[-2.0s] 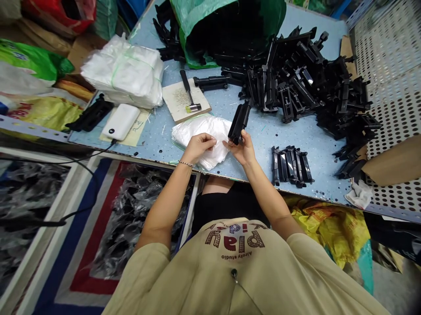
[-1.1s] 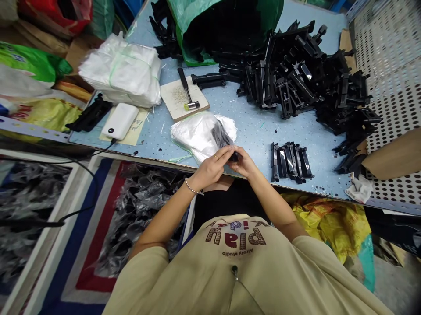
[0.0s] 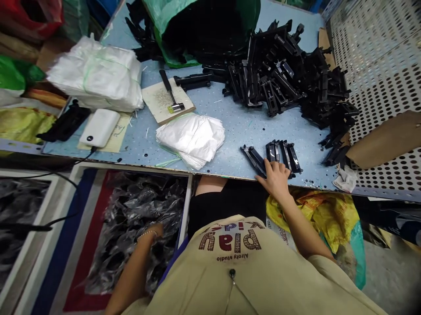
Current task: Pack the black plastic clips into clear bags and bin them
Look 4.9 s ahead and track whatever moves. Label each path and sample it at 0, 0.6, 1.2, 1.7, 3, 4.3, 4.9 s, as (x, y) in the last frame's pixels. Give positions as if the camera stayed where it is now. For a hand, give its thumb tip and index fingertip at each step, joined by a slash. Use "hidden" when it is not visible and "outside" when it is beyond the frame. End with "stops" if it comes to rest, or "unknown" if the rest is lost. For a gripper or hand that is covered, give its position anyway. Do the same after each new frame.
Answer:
black plastic clip: (253, 160) (247, 130) (222, 116) (222, 153) hidden hidden hidden
black plastic clip: (275, 152) (275, 152) (275, 152) (275, 152) (247, 154) (219, 156) (219, 149)
clear plastic bag: hidden hidden hidden hidden hidden (206, 142) (220, 144)
right hand: (258, 174)/(265, 159) (251, 145)/(249, 146) (225, 127)/(227, 132) (226, 153)/(219, 159) (256, 155)/(252, 143) (228, 155)/(221, 167) (227, 158)/(225, 165)

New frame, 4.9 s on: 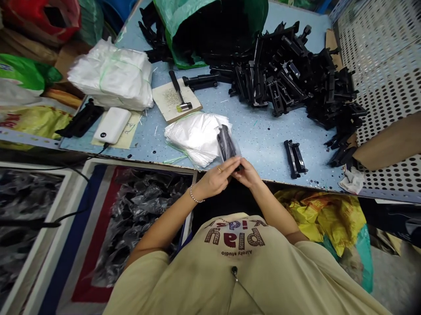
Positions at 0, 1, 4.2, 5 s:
black plastic clip: (295, 158) (278, 146) hidden hidden
left hand: (223, 172)/(236, 159) (204, 166)/(203, 171) (192, 187)/(194, 185) unknown
right hand: (233, 157)/(231, 163) (272, 159)/(273, 158) (233, 167)/(233, 164) (260, 155)/(257, 154)

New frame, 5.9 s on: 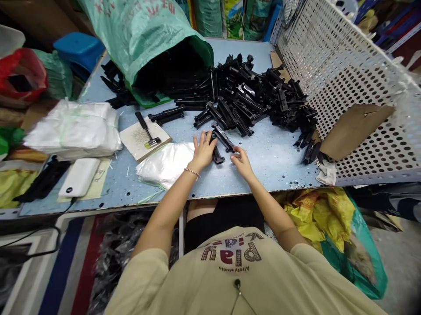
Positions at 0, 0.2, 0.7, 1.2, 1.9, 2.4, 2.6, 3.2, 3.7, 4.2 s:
black plastic clip: (216, 151) (223, 161) (236, 183) (247, 202) (241, 218) (232, 220) (231, 205) (220, 162) (239, 170) (239, 170)
black plastic clip: (224, 139) (225, 138) (225, 138) (225, 138) (225, 138) (225, 138) (225, 138) (225, 138) (220, 142) (224, 164)
left hand: (210, 152)/(217, 141) (217, 146)/(220, 148) (230, 171)/(233, 170) (235, 211)/(244, 201) (242, 220)/(245, 222) (228, 198)/(238, 200) (229, 191)/(232, 179) (223, 161)/(221, 154) (220, 161)/(220, 154) (227, 164)/(228, 164)
right hand: (230, 155)/(232, 147) (239, 157)/(239, 148) (235, 164)/(229, 159) (265, 190)/(261, 189) (248, 207)/(251, 205) (248, 194)/(240, 182) (237, 193)/(240, 184) (229, 183)/(233, 189) (224, 146)/(226, 155) (234, 144)/(234, 156)

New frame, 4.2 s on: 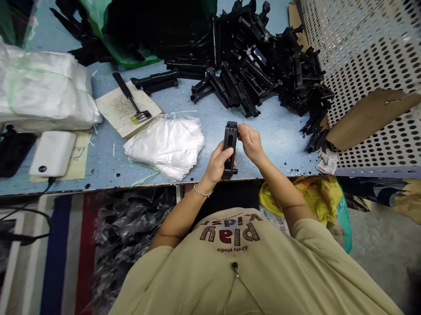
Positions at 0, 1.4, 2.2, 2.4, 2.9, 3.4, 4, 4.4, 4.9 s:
black plastic clip: (230, 149) hidden (260, 149) stops
black plastic clip: hidden (236, 151) (211, 157) (221, 161) (230, 158) (239, 156) (249, 153) stops
black plastic clip: hidden (233, 92) (232, 106) (233, 100) (233, 153) (222, 145) (215, 156) hidden hidden
black plastic clip: hidden (222, 94) (222, 94) (222, 94) (222, 94) (222, 94) (222, 96) (221, 149) (223, 163)
left hand: (232, 149)/(232, 149) (237, 144)/(244, 146) (214, 149)/(207, 140) (222, 152)/(216, 141) (240, 154)/(230, 130) (225, 146)/(216, 126) (217, 156)/(210, 145) (226, 145)/(222, 132) (227, 157)/(220, 137)
right hand: (243, 126)/(239, 140) (257, 145)/(252, 139) (232, 128)/(233, 130) (232, 116)/(233, 111) (242, 144)/(243, 138) (227, 175)/(233, 172) (224, 105)/(225, 106) (229, 172)/(228, 152) (233, 155)/(236, 156)

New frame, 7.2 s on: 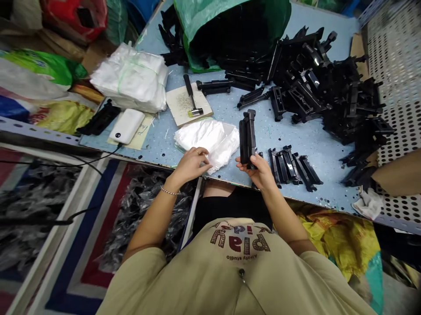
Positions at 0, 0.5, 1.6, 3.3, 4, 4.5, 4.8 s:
black plastic clip: (262, 162) (262, 162) (262, 162) (256, 161) (239, 122) (237, 144) (230, 158)
black plastic clip: (247, 138) (241, 134) (222, 167) hidden hidden hidden hidden
clear plastic bag: (216, 151) (222, 144) (212, 151) hidden hidden hidden hidden
left hand: (211, 163)/(208, 164) (216, 148)/(214, 148) (208, 153)/(216, 147) (185, 184)/(185, 182) (219, 142)/(217, 145) (204, 145)/(212, 128) (211, 158)/(223, 141)
right hand: (249, 155)/(243, 156) (245, 144)/(240, 148) (242, 169)/(234, 184) (256, 176)/(261, 167) (244, 133)/(237, 137) (242, 154)/(236, 156) (236, 161)/(231, 167)

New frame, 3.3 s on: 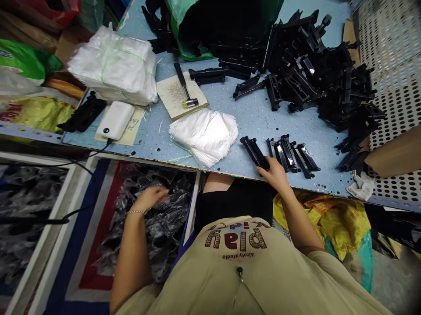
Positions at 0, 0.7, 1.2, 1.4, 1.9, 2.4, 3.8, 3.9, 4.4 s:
black plastic clip: (274, 155) (274, 155) (274, 155) (274, 155) (274, 155) (271, 154) (241, 117) (244, 128) (233, 149)
black plastic clip: (254, 153) (236, 111) (235, 134) (228, 151) (192, 179) hidden hidden hidden hidden
clear plastic bag: hidden (217, 135) (211, 132) (217, 139) (191, 173) hidden hidden hidden hidden
clear plastic bag: hidden hidden hidden hidden hidden hidden (217, 134) (214, 134) (209, 137)
left hand: (184, 178)/(184, 176) (217, 134)/(214, 137) (201, 138)/(208, 119) (210, 150)/(222, 131) (188, 195)/(193, 180) unknown
right hand: (255, 167)/(260, 158) (243, 122)/(236, 127) (241, 144)/(235, 147) (235, 152)/(231, 158) (241, 172)/(235, 158) (269, 166)/(279, 154) (246, 124)/(238, 126) (247, 131)/(233, 135) (240, 147)/(222, 153)

